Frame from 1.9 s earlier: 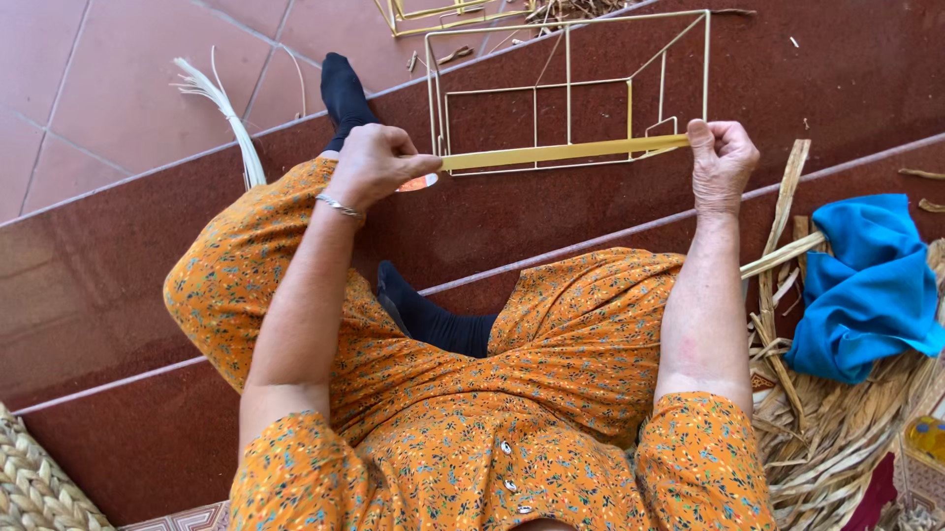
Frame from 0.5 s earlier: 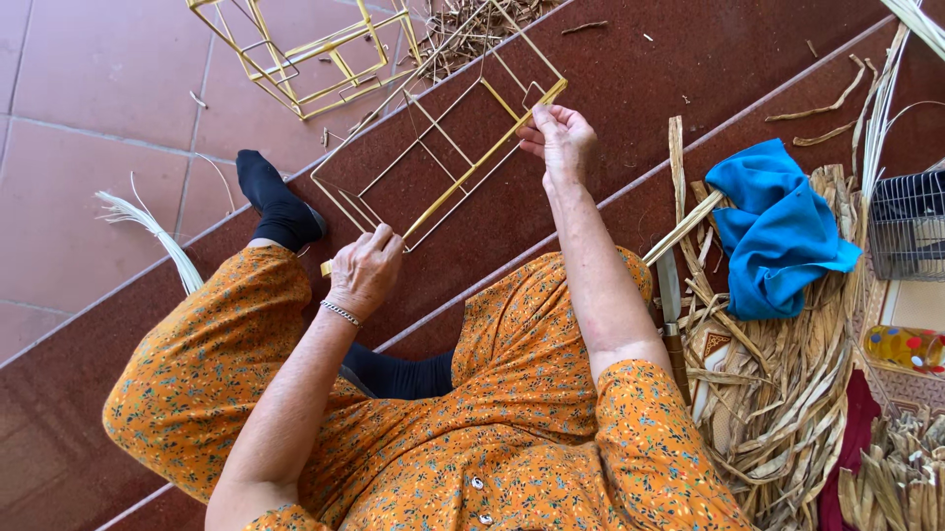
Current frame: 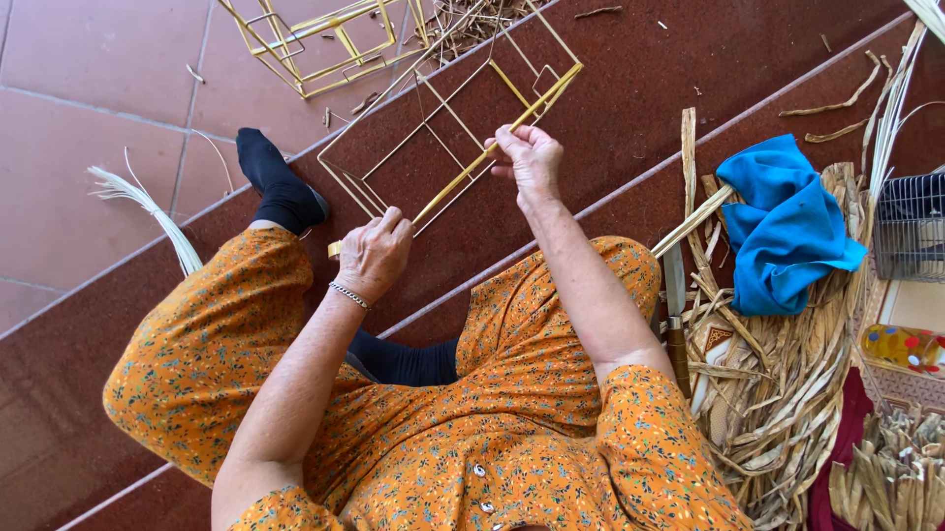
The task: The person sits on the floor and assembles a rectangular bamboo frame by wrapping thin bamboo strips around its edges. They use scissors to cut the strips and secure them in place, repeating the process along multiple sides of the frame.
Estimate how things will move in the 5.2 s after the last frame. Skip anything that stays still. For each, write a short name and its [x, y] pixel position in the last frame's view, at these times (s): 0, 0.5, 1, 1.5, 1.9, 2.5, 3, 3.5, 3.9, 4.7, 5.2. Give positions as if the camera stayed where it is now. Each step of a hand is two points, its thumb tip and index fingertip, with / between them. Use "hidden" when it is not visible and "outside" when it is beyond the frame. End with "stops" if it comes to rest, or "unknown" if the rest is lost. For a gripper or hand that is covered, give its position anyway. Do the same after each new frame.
rectangular wire frame: [450, 118] [449, 123] [452, 117] [455, 119] [457, 120] [457, 112] [429, 102] [469, 101] [457, 116] [469, 110] [485, 92]
roll of yellow tape: [340, 249] [342, 248] [345, 255] [392, 261] [394, 247] [385, 248] [491, 176] [478, 182] [368, 200] [370, 213] [372, 221]
left hand: [406, 231]/[401, 237] [406, 229]/[403, 233] [413, 224]/[401, 227] [390, 245]/[389, 242] [401, 240]/[396, 242] [404, 241]/[396, 258] [453, 188]/[476, 171] [474, 164]/[474, 173] [362, 181]/[360, 190] [376, 189]/[384, 180] [450, 205]/[451, 205]
right hand: [501, 129]/[501, 130] [445, 181]/[445, 178] [414, 211]/[415, 201] [424, 208]/[429, 211] [418, 210]/[429, 218] [393, 216]/[406, 219] [552, 120]/[548, 126] [570, 139]/[574, 145] [558, 139]/[563, 142] [576, 121]/[579, 124] [608, 63]/[625, 58]

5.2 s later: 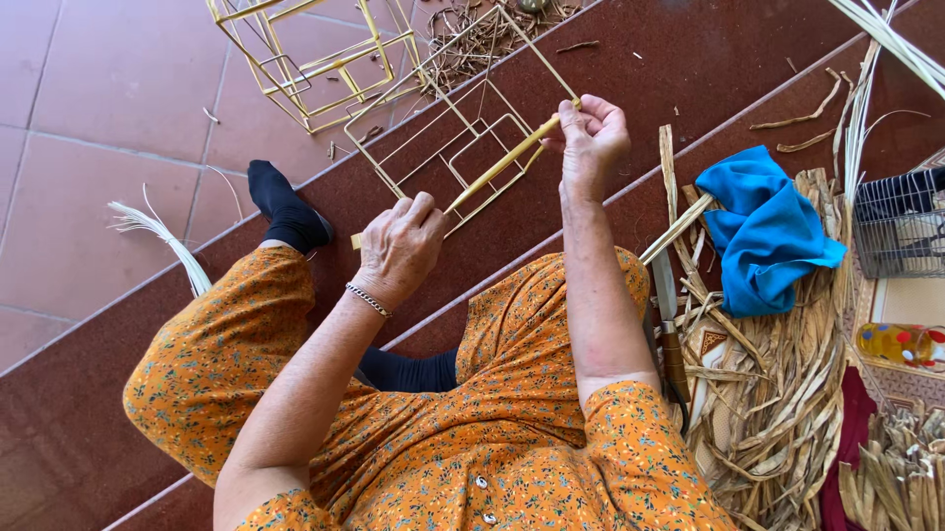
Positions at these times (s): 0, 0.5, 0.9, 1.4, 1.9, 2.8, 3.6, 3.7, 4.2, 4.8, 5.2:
roll of yellow tape: [362, 240] [359, 240] [357, 240] [362, 241] [363, 243] [369, 250] [370, 253] [368, 255] [410, 242] [423, 263] [439, 245]
left hand: [434, 224]/[435, 224] [434, 223]/[433, 224] [434, 222]/[428, 227] [443, 223]/[429, 230] [429, 228]/[434, 225] [437, 230]/[439, 224] [450, 220]/[436, 217] [446, 219]/[435, 219] [422, 238]/[402, 213] [422, 239]/[422, 250] [436, 232]/[424, 254]
right hand: [568, 99]/[583, 95] [517, 141]/[530, 121] [496, 165]/[491, 150] [503, 163]/[501, 162] [527, 134]/[509, 136] [555, 104]/[549, 111] [469, 186]/[465, 191] [468, 188]/[460, 192] [466, 189]/[459, 201] [455, 194]/[465, 208] [422, 215]/[433, 214]

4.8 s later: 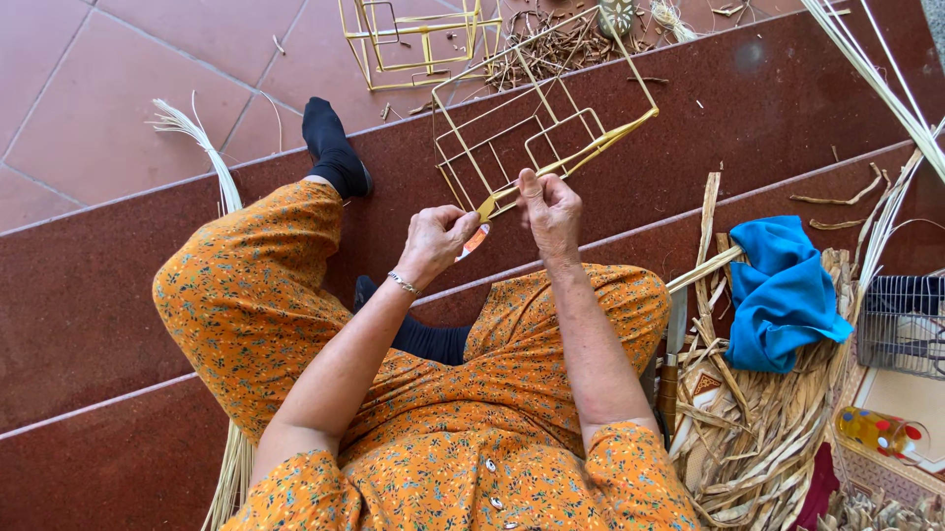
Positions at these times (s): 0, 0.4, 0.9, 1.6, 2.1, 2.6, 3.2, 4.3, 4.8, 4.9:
rectangular wire frame: [543, 115] [553, 114] [522, 108] [570, 110] [520, 119] [527, 110] [565, 112] [560, 123] [581, 137] [590, 138]
roll of yellow tape: [470, 236] [487, 223] [561, 171] [485, 192] [374, 200] [391, 218] [410, 238] stops
left hand: [477, 212]/[471, 223] [489, 209]/[469, 227] [526, 184]/[540, 179] [486, 172]/[473, 192] [395, 189]/[369, 194] [398, 179]/[395, 169] [471, 241]/[469, 243] [478, 239]/[469, 243] [484, 233]/[477, 230] [486, 232]/[479, 234]
right hand: [524, 177]/[525, 194] [490, 187]/[502, 190] [629, 125]/[626, 131] [622, 161]/[622, 167] [617, 160]/[617, 164] [622, 155]/[637, 151] [597, 137]/[607, 137] [541, 176]/[546, 164] [504, 201]/[502, 199] [503, 199]/[502, 200]

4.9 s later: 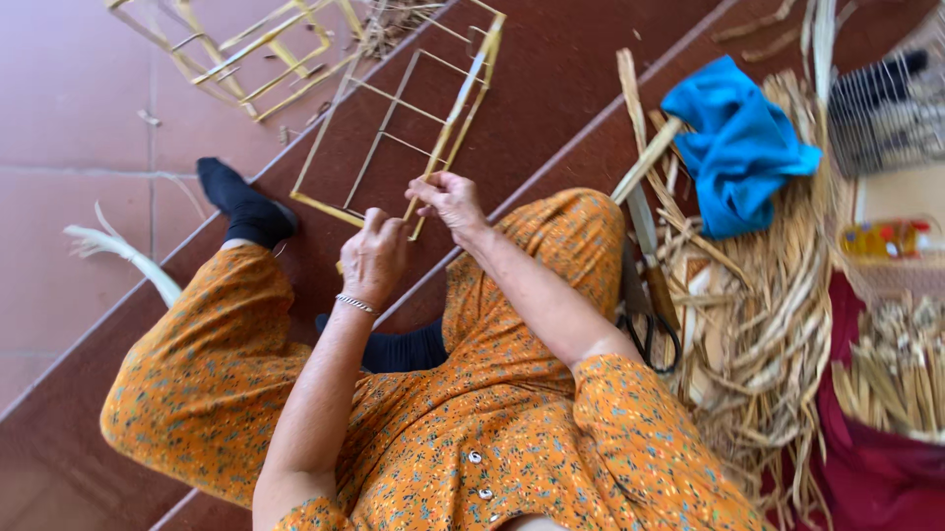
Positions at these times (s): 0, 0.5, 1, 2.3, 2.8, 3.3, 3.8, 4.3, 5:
rectangular wire frame: [402, 118] [446, 118] [401, 141] [326, 148] [333, 141] [308, 157] [308, 157] [358, 209] [357, 213]
roll of yellow tape: [344, 267] [339, 261] [347, 268] [401, 258] [401, 263] [380, 252] [393, 238] [415, 227] [416, 211]
black-handled scissors: [642, 313] [642, 313] [628, 311] [453, 276] [435, 264] [658, 242] [651, 289] [640, 315] [640, 315]
left hand: [407, 228]/[402, 232] [398, 222]/[388, 231] [406, 220]/[394, 234] [399, 228]/[398, 231] [402, 233]/[401, 238] [382, 222]/[381, 223] [368, 206]/[370, 205] [400, 200]/[403, 198] [383, 167]/[390, 164]
right hand: [416, 184]/[419, 184] [607, 232]/[602, 230] [630, 358]/[642, 336] [475, 266]/[480, 283] [442, 268]/[463, 278] [637, 268]/[674, 240] [661, 302]/[682, 285] [446, 220]/[450, 186] [445, 166]/[463, 140]

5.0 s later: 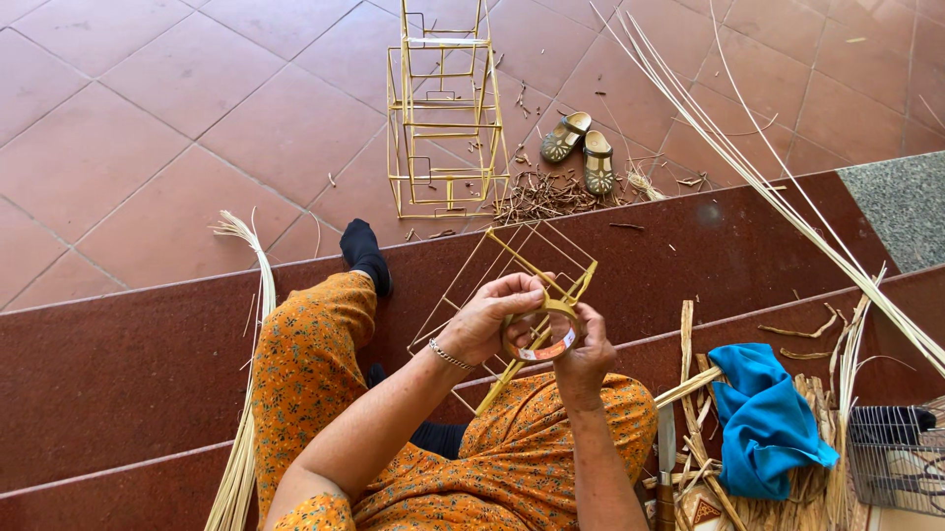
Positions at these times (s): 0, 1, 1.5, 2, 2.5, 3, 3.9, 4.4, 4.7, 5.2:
rectangular wire frame: [505, 310] [546, 247] [540, 225] [540, 225] [540, 225] [543, 229] [556, 229] [555, 228] [554, 227] [534, 232]
roll of yellow tape: [540, 330] [472, 298] [485, 297] [535, 312] [529, 312] [530, 296] [477, 276] [450, 237] [456, 246] [460, 289]
left hand: [538, 293]/[541, 293] [471, 270]/[475, 275] [490, 282]/[493, 283] [531, 317]/[540, 308] [519, 326]/[538, 291] [535, 300]/[544, 275] [496, 272]/[486, 268] [494, 273]/[479, 261] [485, 273]/[496, 269] [513, 306]/[514, 302]
right hand: [556, 317]/[571, 308] [604, 201]/[601, 202] [611, 196]/[628, 179] [546, 319]/[551, 310] [559, 310]/[562, 320] [556, 302]/[560, 305] [589, 302]/[606, 304] [586, 300]/[590, 297] [577, 298]/[578, 292] [590, 283]/[597, 278]

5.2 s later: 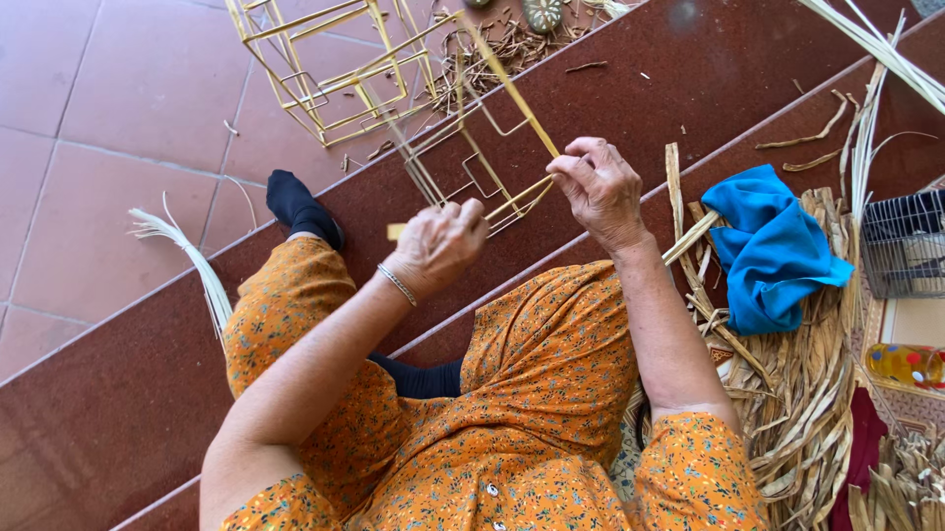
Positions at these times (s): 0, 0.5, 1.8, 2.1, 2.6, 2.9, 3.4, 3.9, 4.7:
rectangular wire frame: [465, 130] [465, 123] [470, 121] [475, 114] [473, 122] [480, 125] [479, 128] [507, 138] [505, 142]
roll of yellow tape: [402, 232] hidden hidden hidden [513, 226] [525, 230] [508, 207] [485, 209] hidden
left hand: [469, 229]/[469, 224] [506, 235]/[483, 229] [509, 213]/[499, 214] [513, 208]/[498, 207] [505, 247]/[495, 231] [521, 267]/[525, 256] [519, 231]/[509, 221] [492, 208]/[483, 209] [420, 195]/[381, 196]
right hand: [547, 175]/[553, 166] [570, 157]/[568, 153] [545, 162]/[541, 167] [519, 196]/[506, 202] [543, 168]/[531, 179] [562, 163]/[549, 178] [554, 197]/[554, 172] [603, 180]/[606, 169] [595, 179]/[598, 167]

